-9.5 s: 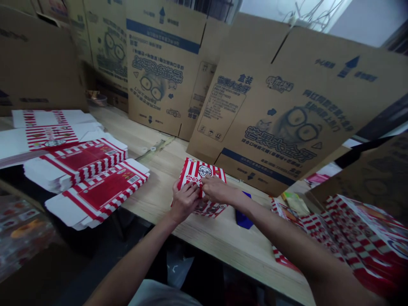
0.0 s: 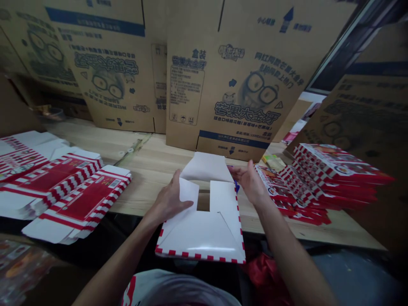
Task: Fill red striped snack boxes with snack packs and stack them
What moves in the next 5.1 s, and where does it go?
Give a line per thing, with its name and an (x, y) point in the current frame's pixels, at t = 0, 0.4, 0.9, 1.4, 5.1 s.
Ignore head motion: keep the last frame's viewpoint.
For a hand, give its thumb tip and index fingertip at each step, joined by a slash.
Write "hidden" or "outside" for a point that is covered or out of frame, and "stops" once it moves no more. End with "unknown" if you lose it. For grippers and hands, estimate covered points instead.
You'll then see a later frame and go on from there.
red striped snack box: (203, 217) (203, 217) (201, 226) (200, 237) (194, 162)
stack of red striped snack packs: (341, 170) (341, 170) (341, 170) (341, 170) (356, 190)
left hand: (190, 201)/(180, 170) (189, 195)/(176, 169) (183, 192)/(179, 175) (176, 193)/(181, 179) (305, 182)/(291, 171)
right hand: (243, 159)/(223, 168) (204, 198)/(199, 174) (207, 205)/(201, 184) (213, 204)/(209, 196) unknown

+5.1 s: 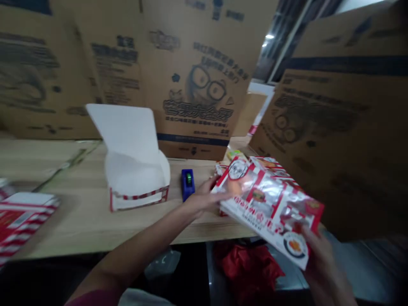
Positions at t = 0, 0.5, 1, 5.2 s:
stack of red striped snack packs: (268, 204) (139, 229) (132, 230) (136, 188)
stack of red striped snack packs: hidden (268, 179) (268, 179) (219, 240)
left hand: (234, 192)/(230, 177) (116, 267)/(117, 209) (117, 255)/(114, 211) (187, 231)/(194, 210)

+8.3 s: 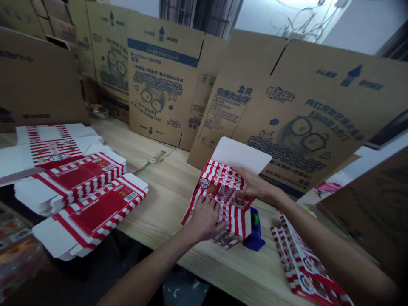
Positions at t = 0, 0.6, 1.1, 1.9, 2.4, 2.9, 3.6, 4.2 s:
stack of red striped snack packs: (220, 215) (218, 217) (218, 218) (219, 217) (219, 216) (219, 222) (219, 223) (219, 225)
stack of red striped snack packs: (224, 184) (229, 183) (240, 184) (238, 186) (240, 189) (227, 192) (226, 197) (231, 199)
left hand: (229, 223)/(218, 207) (226, 224)/(217, 210) (224, 225)/(217, 211) (226, 225)/(217, 213) (225, 224)/(216, 212) (228, 230)/(219, 215) (226, 232)/(219, 210) (215, 193)/(211, 183)
right hand: (236, 193)/(229, 168) (238, 186)/(229, 168) (246, 188)/(236, 168) (240, 192)/(234, 169) (215, 190)/(220, 162) (209, 175)/(205, 173) (207, 194)/(209, 182) (232, 201)/(238, 192)

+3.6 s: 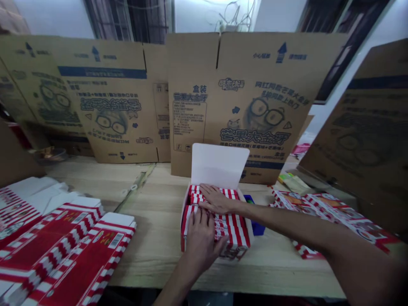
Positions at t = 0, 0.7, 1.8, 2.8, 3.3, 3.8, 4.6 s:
left hand: (226, 234)/(213, 213) (203, 198)/(199, 188) (185, 208)/(178, 191) (201, 255)/(200, 223) (203, 243)/(200, 225) (201, 251)/(208, 228) (207, 256)/(209, 238)
right hand: (197, 202)/(196, 188) (223, 200)/(227, 187) (224, 203)/(230, 182) (228, 258)/(216, 226) (229, 237)/(216, 224) (234, 242)/(220, 230) (238, 252)/(226, 238)

